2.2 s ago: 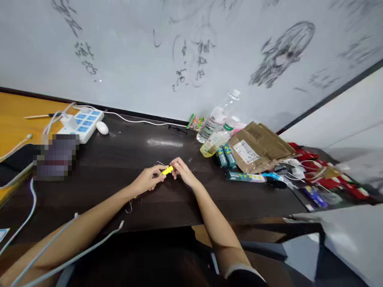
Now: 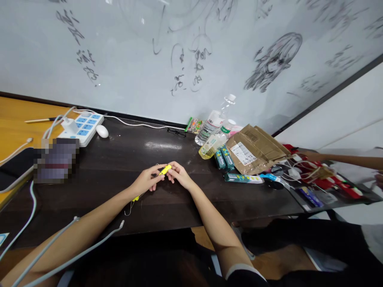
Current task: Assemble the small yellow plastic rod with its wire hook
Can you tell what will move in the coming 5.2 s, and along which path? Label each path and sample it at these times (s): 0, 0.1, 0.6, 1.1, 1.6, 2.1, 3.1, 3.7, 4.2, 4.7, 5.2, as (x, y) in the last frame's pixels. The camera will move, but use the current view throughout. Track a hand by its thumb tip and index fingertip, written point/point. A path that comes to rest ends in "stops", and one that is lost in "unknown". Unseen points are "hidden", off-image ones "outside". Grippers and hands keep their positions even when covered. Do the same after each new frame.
yellow plastic rod (spring scale): (157, 179) (157, 178) (154, 184) (156, 181) (176, 164) (177, 164) (170, 170) (152, 168) (151, 170) (153, 177) (154, 179)
bent metal wire hook: (159, 166) (159, 166) (159, 166) (159, 166) (159, 166) (159, 166) (159, 166) (159, 167) (163, 162) (169, 157) (170, 160)
left hand: (164, 177)/(166, 165) (164, 177)/(166, 165) (165, 177)/(167, 165) (163, 170)/(163, 161) (164, 174)/(166, 170) (163, 178)/(166, 166) (163, 188)/(169, 171) (153, 164)/(154, 165) (154, 165)/(156, 160) (160, 168)/(160, 170) (161, 169)/(161, 171)
right hand: (168, 170)/(167, 168) (168, 170)/(167, 168) (168, 171)/(167, 169) (168, 168)/(168, 165) (190, 155)/(191, 157) (185, 159)/(187, 151) (173, 163)/(179, 157) (161, 174)/(161, 172) (161, 173)/(159, 171) (172, 161)/(170, 158) (167, 163)/(165, 158)

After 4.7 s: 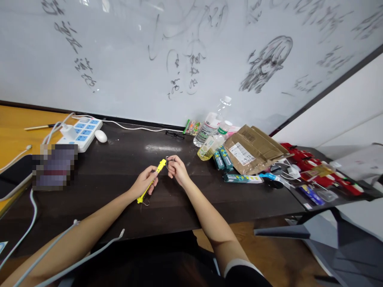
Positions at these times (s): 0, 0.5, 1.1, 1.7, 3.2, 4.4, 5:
bent metal wire hook: (168, 159) (168, 162) (167, 166) hidden (167, 173) hidden (166, 171)
left hand: (159, 171)/(159, 172) (160, 172)/(160, 174) (160, 172)/(161, 169) (161, 175)/(160, 161) (159, 172)/(157, 166) (161, 171)/(162, 162) (159, 171)/(160, 162)
right hand: (170, 164)/(169, 160) (165, 165)/(163, 161) (165, 167)/(161, 165) (163, 169)/(158, 168) (169, 172)/(169, 167) (164, 169)/(157, 167) (165, 173)/(168, 168)

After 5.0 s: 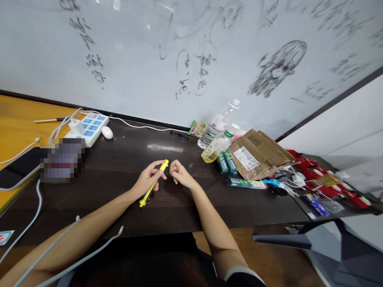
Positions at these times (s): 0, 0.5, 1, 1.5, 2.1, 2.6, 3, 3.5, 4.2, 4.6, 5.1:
yellow plastic rod (spring scale): (154, 183) (156, 184) (157, 181) (171, 168) (166, 164) (166, 164) (167, 165) (167, 165) (170, 166) (169, 166) (161, 181)
bent metal wire hook: (170, 171) (174, 169) (179, 167) (183, 166) (187, 165) (188, 166) (190, 166) (191, 166) (188, 166) (187, 167) (178, 171)
left hand: (163, 171)/(164, 162) (164, 172)/(164, 160) (164, 170)/(164, 167) (162, 180)/(165, 170) (159, 167)/(160, 166) (159, 168)/(161, 167) (160, 168)/(161, 168) (160, 170)/(161, 168) (163, 172)/(163, 173) (162, 173)/(162, 170) (167, 176)/(167, 175)
right hand: (169, 173)/(172, 168) (169, 168)/(165, 166) (171, 166)/(165, 164) (183, 157)/(183, 160) (186, 157)/(184, 156) (186, 158)/(186, 157) (186, 159)/(188, 159) (185, 159)/(189, 160) (185, 158)/(182, 157) (181, 161)/(180, 156) (169, 168)/(169, 163)

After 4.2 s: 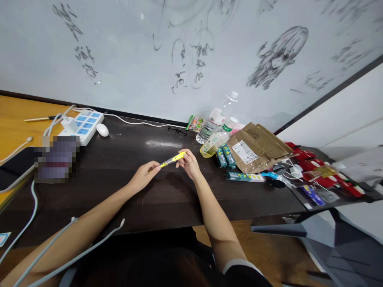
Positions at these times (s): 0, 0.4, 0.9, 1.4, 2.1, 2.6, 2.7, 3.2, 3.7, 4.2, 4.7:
yellow plastic rod (spring scale): (168, 163) (167, 162) (160, 178) (155, 181) (153, 183) (153, 182) (153, 183) (152, 181) (152, 181) (150, 183) (150, 184)
bent metal wire hook: (186, 162) (185, 163) (176, 167) (168, 171) (169, 172) (168, 171) (168, 170) (167, 166) (167, 167) (169, 166) (165, 166)
left hand: (160, 168)/(161, 170) (160, 170)/(160, 167) (165, 173)/(165, 172) (162, 170)/(163, 167) (162, 169)/(163, 162) (162, 170)/(161, 158) (162, 170)/(162, 158) (160, 167)/(160, 157) (160, 168)/(161, 159) (160, 168)/(161, 160) (160, 169)/(161, 162)
right hand: (183, 154)/(180, 153) (179, 158)/(178, 152) (166, 165)/(166, 159) (171, 173)/(170, 170) (167, 165)/(163, 163) (167, 166)/(163, 164) (166, 166)/(163, 164) (166, 167)/(168, 168) (165, 167)/(164, 169) stops

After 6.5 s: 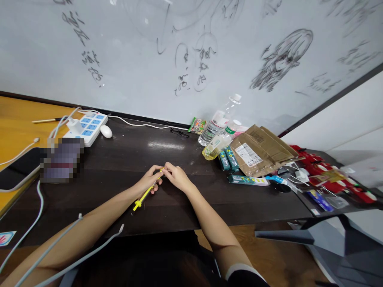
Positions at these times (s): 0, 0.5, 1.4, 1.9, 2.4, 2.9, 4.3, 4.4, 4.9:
yellow plastic rod (spring scale): (150, 189) (148, 189) (148, 188) (148, 188) (149, 184) (151, 185) (154, 183) (154, 184) (156, 181)
left hand: (164, 172)/(164, 169) (163, 167)/(160, 170) (160, 168)/(160, 174) (161, 168)/(162, 172) (161, 166)/(159, 175) (166, 174)/(162, 170) (166, 173)/(163, 173) (168, 175)/(163, 172) (167, 178)/(162, 170)
right hand: (164, 170)/(165, 173) (161, 169)/(165, 172) (161, 170)/(166, 172) (163, 170)/(166, 173) (165, 166)/(167, 170) (165, 169)/(163, 167) (173, 165)/(169, 165) (174, 163)/(169, 165) (164, 175)/(165, 170)

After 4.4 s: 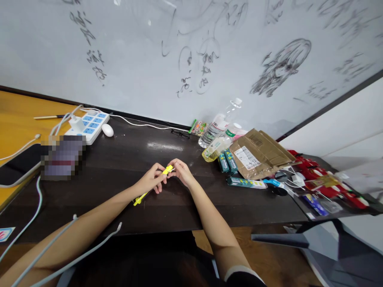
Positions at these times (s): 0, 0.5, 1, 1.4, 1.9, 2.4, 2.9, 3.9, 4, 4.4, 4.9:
yellow plastic rod (spring scale): (154, 184) (156, 181) (171, 176) (172, 174) (171, 174) (183, 167) (188, 165) (180, 165) (179, 163) (184, 164) (190, 168)
left hand: (169, 175)/(164, 172) (168, 178)/(163, 170) (170, 177)/(172, 178) (169, 176)/(173, 177) (169, 176)/(173, 176) (173, 185)/(174, 182) (169, 184)/(167, 186) (168, 177)/(168, 174) (169, 177)/(168, 175) (170, 185)/(171, 178) (173, 192)/(168, 191)
right hand: (175, 163)/(170, 166) (165, 175)/(165, 170) (183, 161)/(178, 159) (185, 158)/(180, 157) (182, 156)/(172, 158) (194, 152)/(187, 153) (201, 151)/(193, 152) (188, 154)/(186, 156) (187, 156)/(186, 153) (191, 152)/(189, 151) (200, 151)/(196, 155)

